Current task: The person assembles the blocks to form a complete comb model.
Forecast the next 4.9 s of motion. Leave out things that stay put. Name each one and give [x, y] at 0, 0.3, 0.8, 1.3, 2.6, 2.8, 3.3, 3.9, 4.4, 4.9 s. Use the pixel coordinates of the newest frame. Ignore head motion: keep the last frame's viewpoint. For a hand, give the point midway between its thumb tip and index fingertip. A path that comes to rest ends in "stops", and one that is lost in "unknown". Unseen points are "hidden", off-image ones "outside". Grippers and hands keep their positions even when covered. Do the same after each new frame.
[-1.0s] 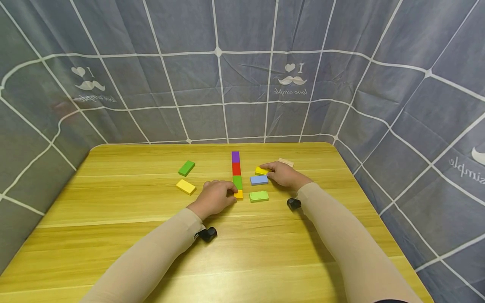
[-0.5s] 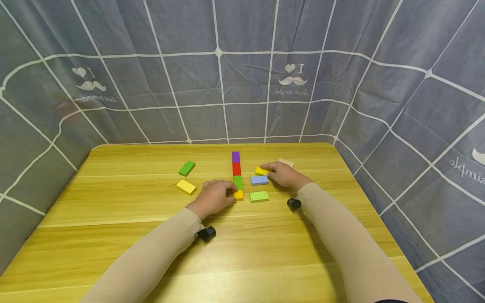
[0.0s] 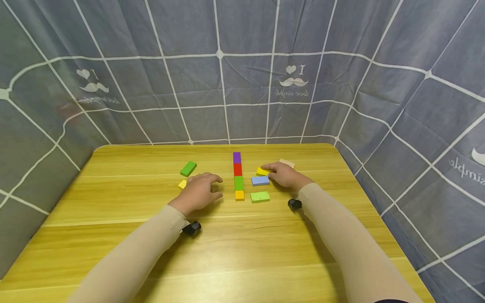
left hand: [220, 189] [203, 187] [190, 187] stops

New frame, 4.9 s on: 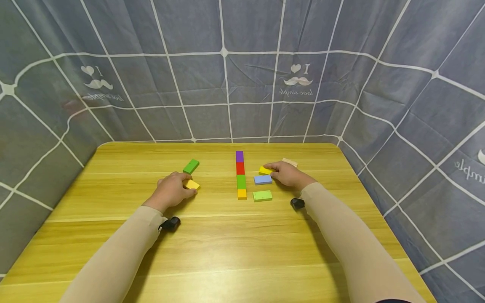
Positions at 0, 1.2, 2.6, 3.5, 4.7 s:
pale yellow rectangular block: [192, 184] [193, 184] [219, 196] [242, 212] [244, 207]
left hand: [191, 185] [191, 185] [217, 196] [240, 214] [243, 209]

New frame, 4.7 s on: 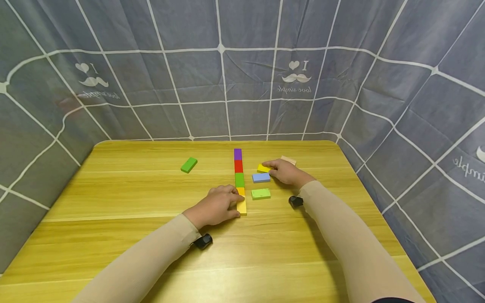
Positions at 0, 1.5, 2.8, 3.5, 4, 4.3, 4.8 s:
left hand: [240, 208] [235, 195] [198, 169] [185, 166] stops

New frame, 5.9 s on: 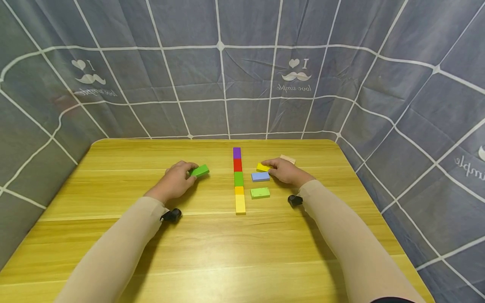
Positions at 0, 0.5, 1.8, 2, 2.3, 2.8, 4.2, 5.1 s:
green rectangular block: [200, 171] [208, 180] [221, 208] [222, 211] [222, 218] [225, 224] [238, 228] [240, 226]
left hand: [194, 171] [203, 181] [215, 208] [216, 211] [218, 216] [221, 224] [235, 225] [236, 227]

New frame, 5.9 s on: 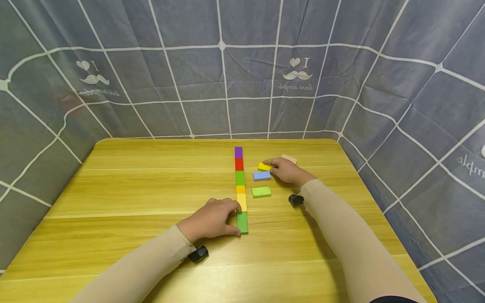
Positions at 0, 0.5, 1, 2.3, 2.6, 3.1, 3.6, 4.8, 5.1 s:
left hand: [238, 224] [243, 207] unknown

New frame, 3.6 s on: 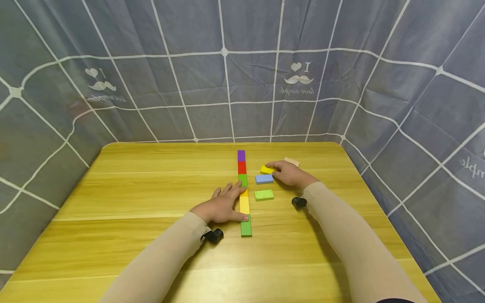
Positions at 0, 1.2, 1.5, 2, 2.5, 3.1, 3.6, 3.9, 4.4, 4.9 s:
bright yellow rectangular block: [267, 170] [269, 169] [267, 164] [259, 152] [253, 153] stops
right hand: [267, 169] [268, 169] [267, 163] [260, 152] [255, 152] [253, 153] stops

